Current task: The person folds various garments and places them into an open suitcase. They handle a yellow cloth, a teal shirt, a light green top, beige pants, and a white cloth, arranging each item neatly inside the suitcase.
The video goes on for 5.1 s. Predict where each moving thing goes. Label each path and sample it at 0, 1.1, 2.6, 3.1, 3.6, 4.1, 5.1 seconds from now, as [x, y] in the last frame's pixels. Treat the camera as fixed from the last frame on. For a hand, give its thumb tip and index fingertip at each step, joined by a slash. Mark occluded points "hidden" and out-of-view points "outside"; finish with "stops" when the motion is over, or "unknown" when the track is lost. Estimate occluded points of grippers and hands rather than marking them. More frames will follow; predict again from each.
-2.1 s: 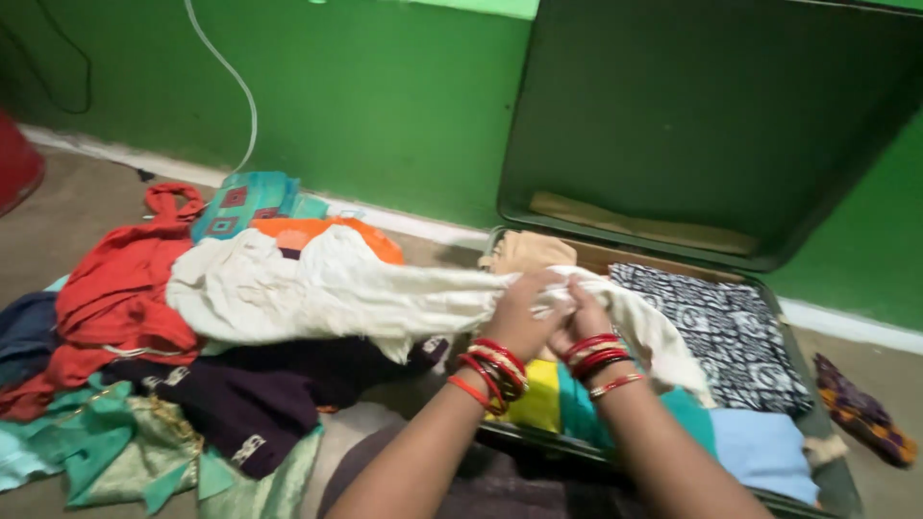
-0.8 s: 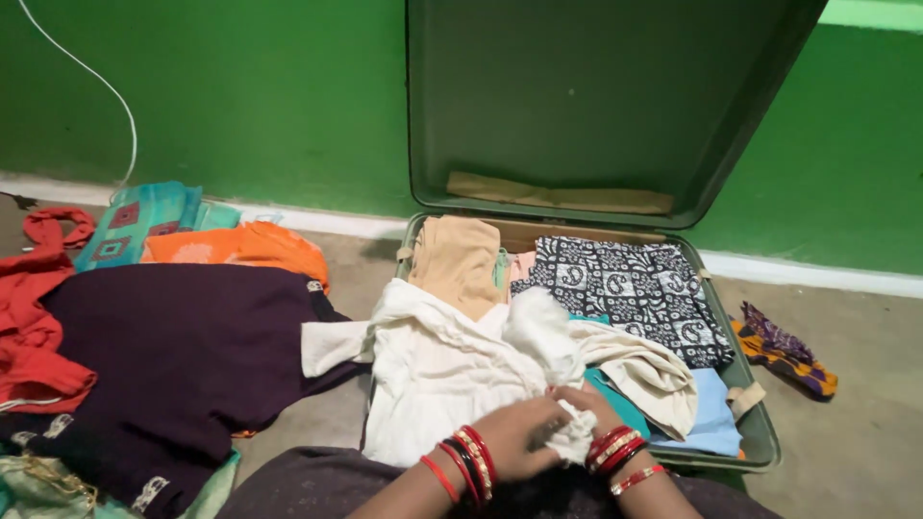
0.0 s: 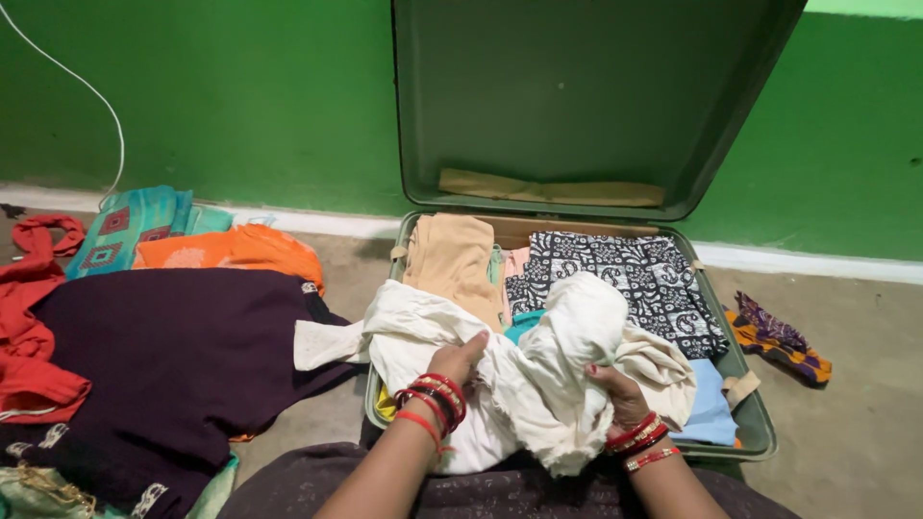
white pants: [534, 368] [533, 341] [539, 342] [527, 338] [546, 347] [540, 376] [537, 358]
left hand: [479, 333]/[477, 357] [437, 343]/[426, 337] [487, 341]/[487, 334] [491, 356]/[496, 348] [496, 373]/[523, 347] [504, 361]/[492, 353] [455, 321]/[455, 304]
right hand: [591, 370]/[569, 350] [654, 352]/[665, 345] [600, 393]/[592, 385] [538, 422]/[512, 383] [669, 348]/[635, 317] [626, 340]/[627, 310] [646, 355]/[655, 335]

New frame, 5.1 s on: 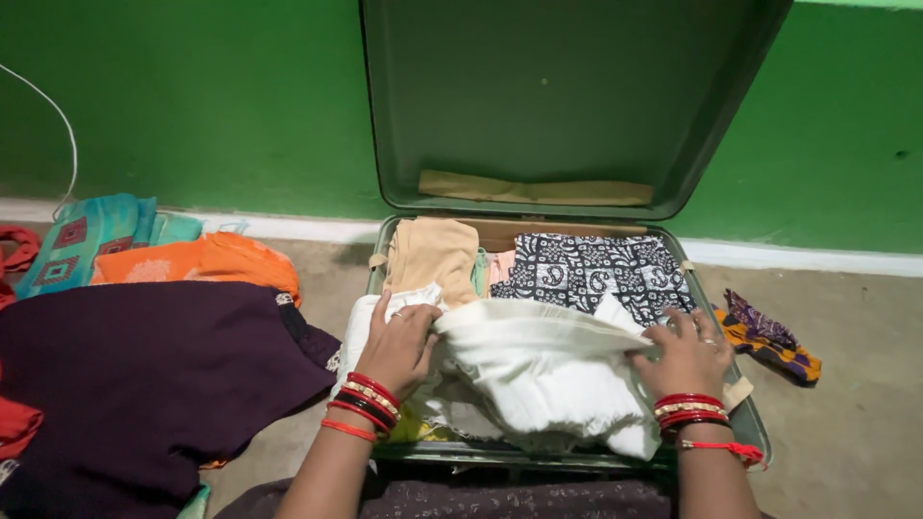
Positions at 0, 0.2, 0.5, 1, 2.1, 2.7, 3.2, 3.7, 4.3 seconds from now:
white pants: [526, 372] [531, 380] [528, 380] [539, 370] [508, 390] [524, 403] [523, 386] [535, 350] [609, 181]
left hand: [437, 336]/[438, 318] [438, 363]/[420, 331] [383, 344]/[378, 318] [387, 310]/[387, 295] [488, 348]/[495, 356] [506, 399]/[517, 380] [465, 349]/[472, 338] [459, 323]/[456, 300] [532, 24]/outside
right hand: [640, 364]/[649, 343] [671, 346]/[680, 336] [685, 338]/[691, 325] [719, 316]/[726, 310] [520, 379]/[528, 374] [559, 367]/[541, 328] [577, 387]/[549, 340] [580, 299]/[569, 284] outside

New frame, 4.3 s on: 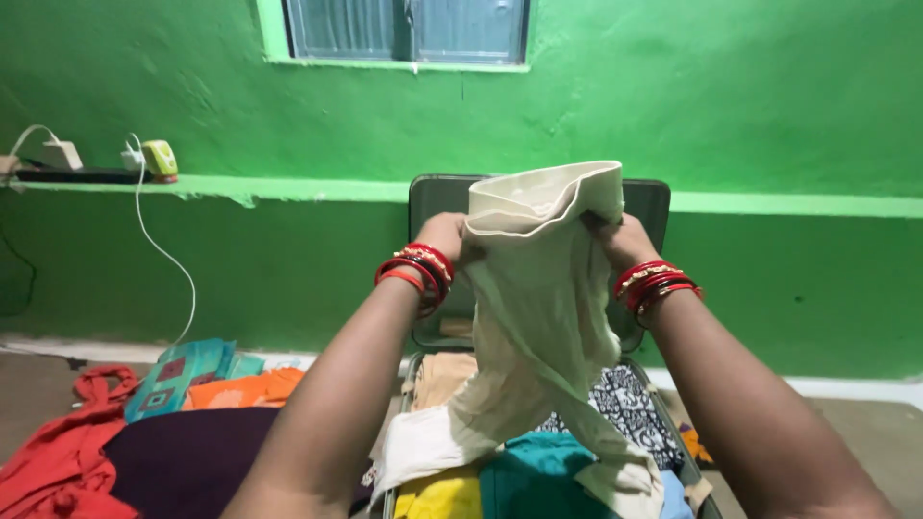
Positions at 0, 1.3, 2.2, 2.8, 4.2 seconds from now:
white pants: [541, 324] [533, 239] [475, 398] [478, 363] [496, 330]
left hand: [488, 246]/[485, 229] [464, 79]/[443, 53] [427, 334]/[461, 349] [438, 266]/[463, 286] [458, 271]/[462, 250]
right hand: [586, 211]/[583, 214] [641, 40]/[615, 66] [554, 332]/[505, 344] [533, 316]/[495, 321] [553, 262]/[546, 245]

